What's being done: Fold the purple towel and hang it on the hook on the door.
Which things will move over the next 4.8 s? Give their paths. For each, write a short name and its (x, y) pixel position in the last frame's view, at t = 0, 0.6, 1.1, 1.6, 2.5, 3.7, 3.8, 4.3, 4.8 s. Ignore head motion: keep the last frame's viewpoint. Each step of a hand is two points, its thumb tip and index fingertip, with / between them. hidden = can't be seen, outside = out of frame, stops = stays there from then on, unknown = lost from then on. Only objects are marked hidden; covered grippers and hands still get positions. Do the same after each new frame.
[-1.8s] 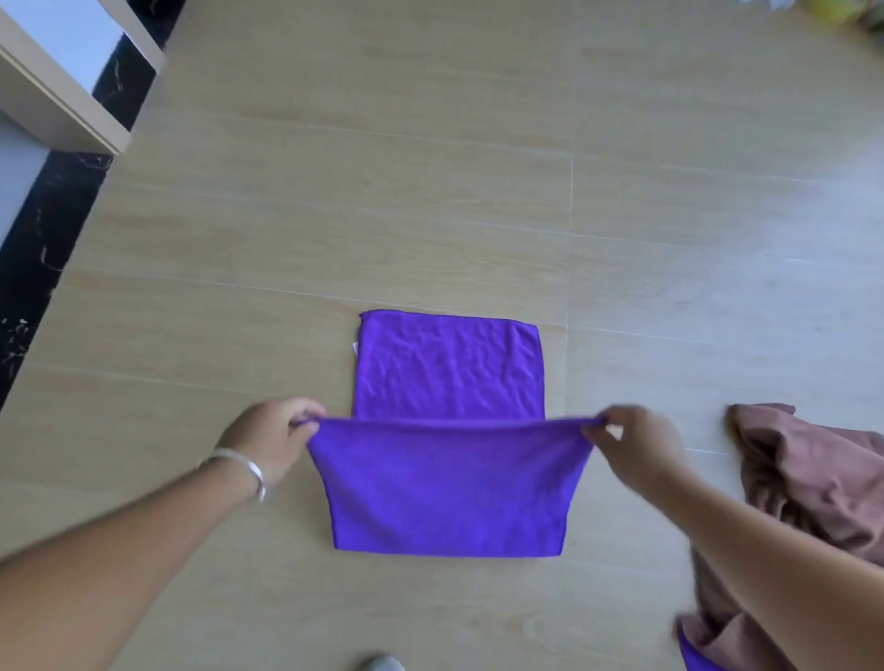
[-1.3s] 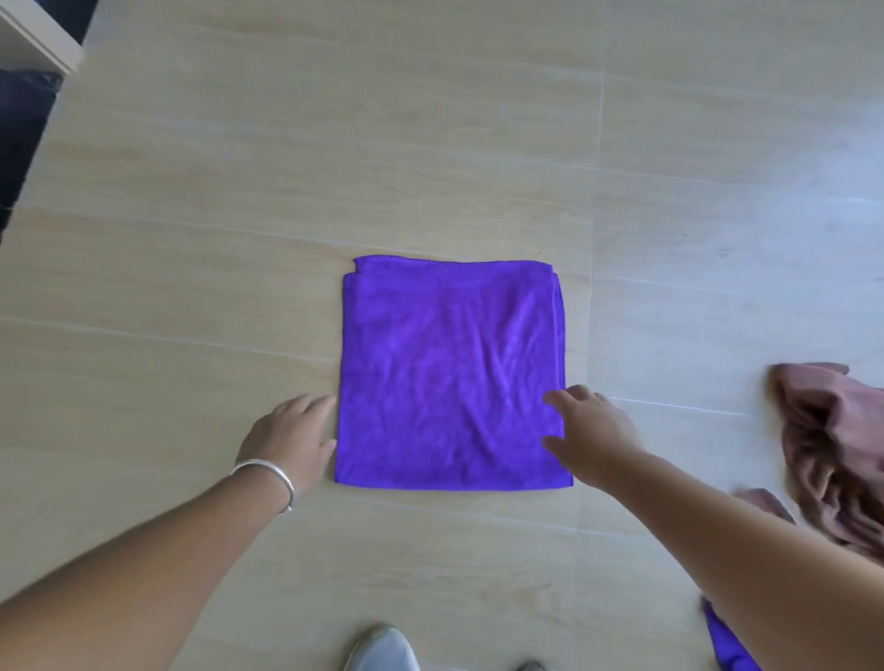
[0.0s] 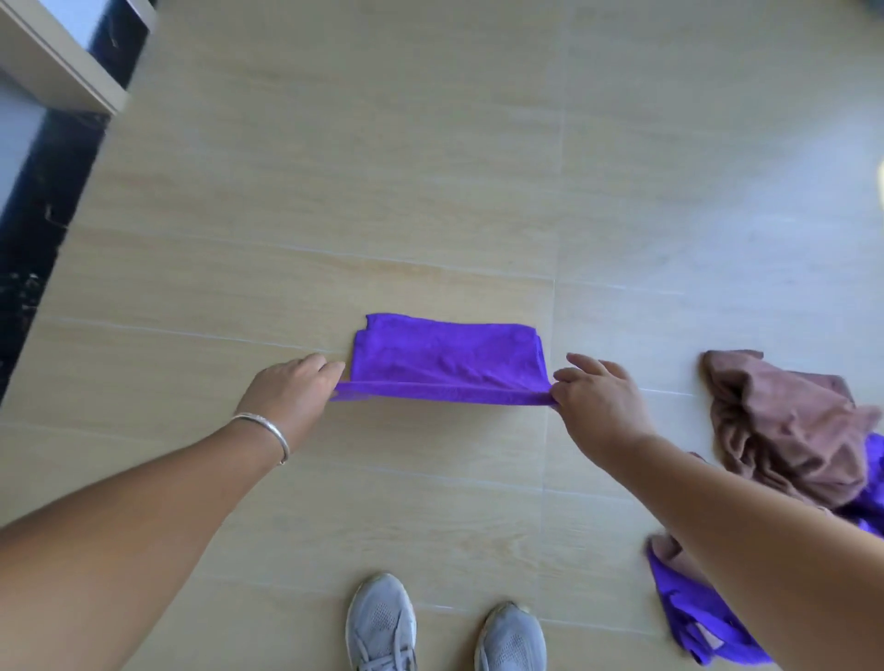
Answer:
purple towel: (447, 367) (560, 196) hidden hidden hidden hidden hidden hidden hidden
left hand: (317, 389)/(324, 381) outside/(139, 22) unknown
right hand: (557, 393)/(551, 401) outside unknown

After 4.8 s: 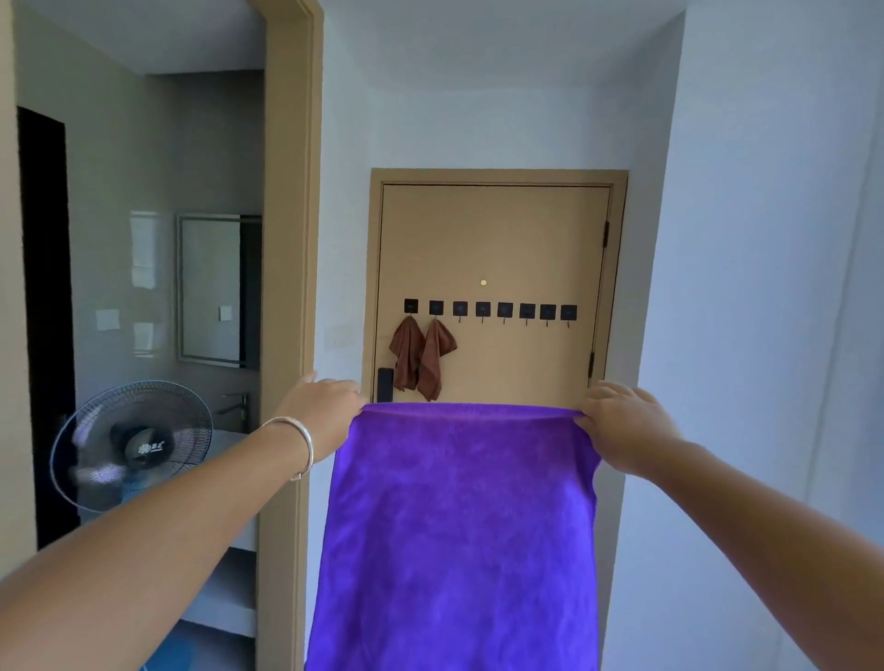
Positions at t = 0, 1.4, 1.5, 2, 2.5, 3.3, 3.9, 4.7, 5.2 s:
purple towel: (460, 542) (442, 347) (442, 345) (425, 325) (425, 317) (447, 316) (455, 329) (458, 312) (458, 312)
left hand: (333, 408)/(355, 417) (393, 336)/(396, 342) (395, 336)/(398, 341) (412, 327)/(414, 328) (423, 333)/(427, 330) (439, 322)/(446, 316) (446, 345)/(449, 341) (502, 331)/(504, 320) (550, 344)/(558, 330)
right hand: (576, 409)/(579, 425) (498, 340)/(498, 345) (495, 339)/(495, 345) (488, 325)/(481, 328) (481, 327)/(473, 330) (474, 322)/(473, 317) (464, 350)/(463, 341) (528, 341)/(533, 335) (575, 350)/(587, 340)

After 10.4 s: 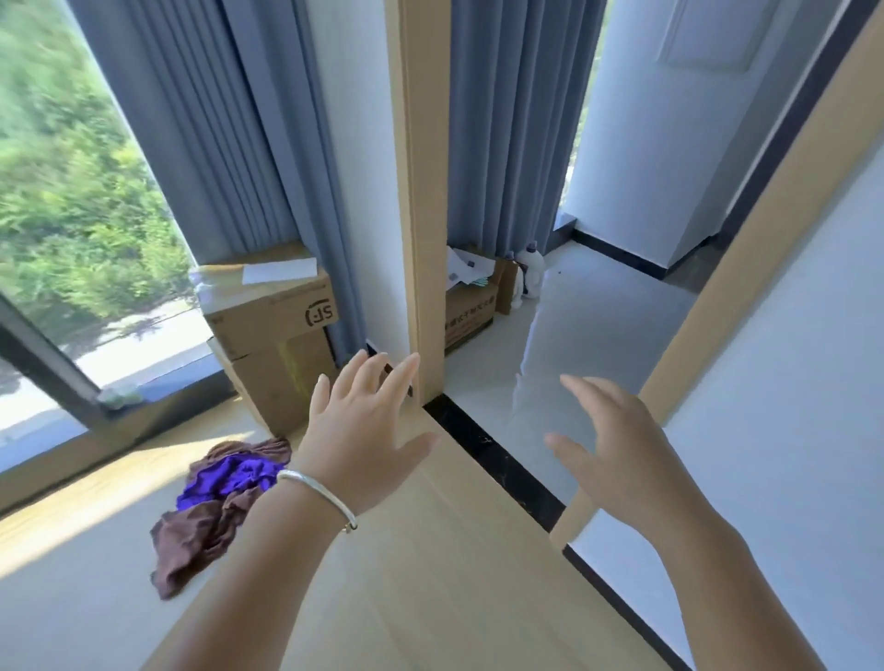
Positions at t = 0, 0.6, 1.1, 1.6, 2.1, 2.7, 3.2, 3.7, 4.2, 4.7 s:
purple towel: (260, 473) (260, 473) (260, 473) (260, 473) (260, 473) (260, 473) (267, 486) (226, 489) (141, 487) (54, 544)
left hand: (439, 420)/(414, 340) (203, 351)/(159, 309) (116, 367)/(68, 353) (185, 412)/(150, 413) (254, 491)/(233, 490) (295, 526)/(278, 529) (286, 526)/(269, 527) (218, 495)/(198, 497) (117, 504)/(119, 511) outside/(16, 631)
right hand: (553, 429)/(563, 371) (296, 324)/(294, 288) (204, 330)/(195, 305) (228, 371)/(209, 359) (266, 447)/(246, 445) (295, 507)/(287, 514) (284, 505)/(285, 507) (195, 480)/(196, 481) (55, 464)/(71, 462) outside

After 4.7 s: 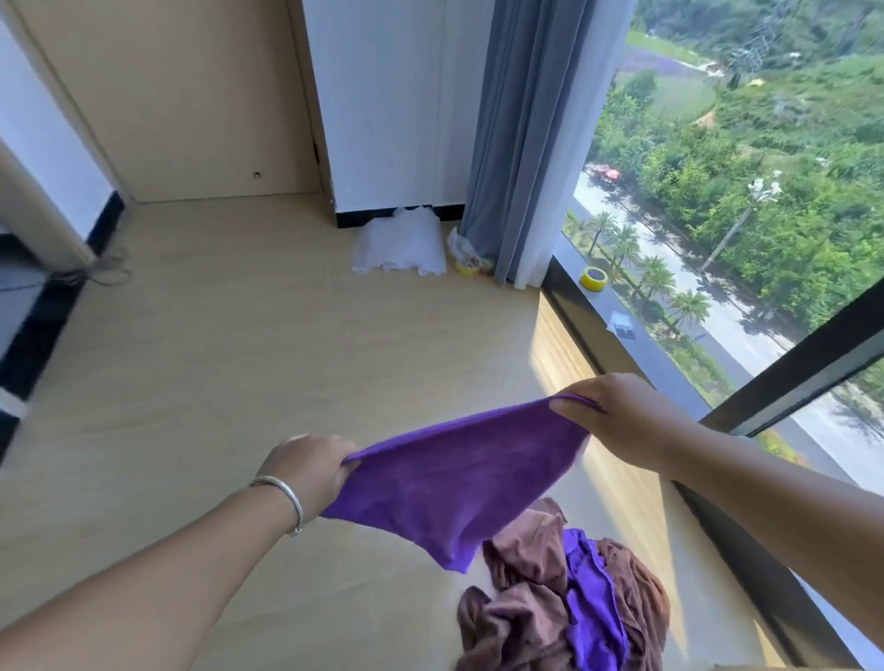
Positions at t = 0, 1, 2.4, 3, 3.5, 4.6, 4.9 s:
purple towel: (459, 481) (165, 420) outside (308, 661) (313, 655) (291, 669) (267, 641)
left hand: (358, 448)/(349, 467) (5, 384)/(16, 395) outside (201, 641)/(200, 617) outside outside (139, 647)/(142, 660)
right hand: (550, 399)/(548, 411) (284, 342)/(283, 355) outside (362, 560)/(368, 545) outside/(364, 663) (373, 625)/(366, 622) (364, 572)/(360, 562)

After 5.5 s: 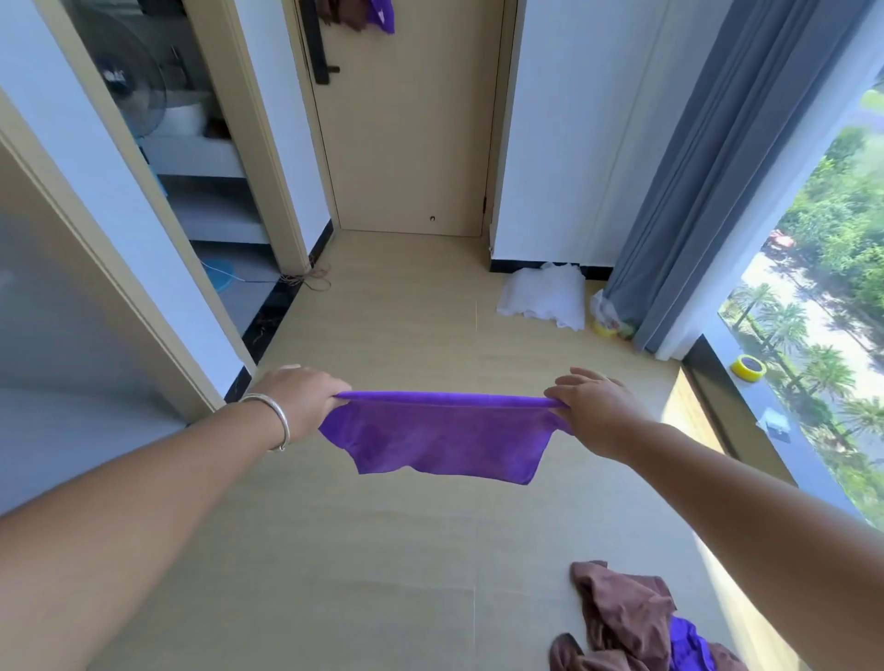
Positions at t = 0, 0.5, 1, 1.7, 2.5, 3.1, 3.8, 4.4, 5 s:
purple towel: (446, 434) (480, 329) (585, 79) outside outside outside outside outside outside
left hand: (335, 389)/(331, 405) (314, 174)/(288, 215) outside outside outside outside outside outside outside
right hand: (550, 402)/(544, 402) (662, 203)/(638, 211) outside outside outside outside outside outside outside

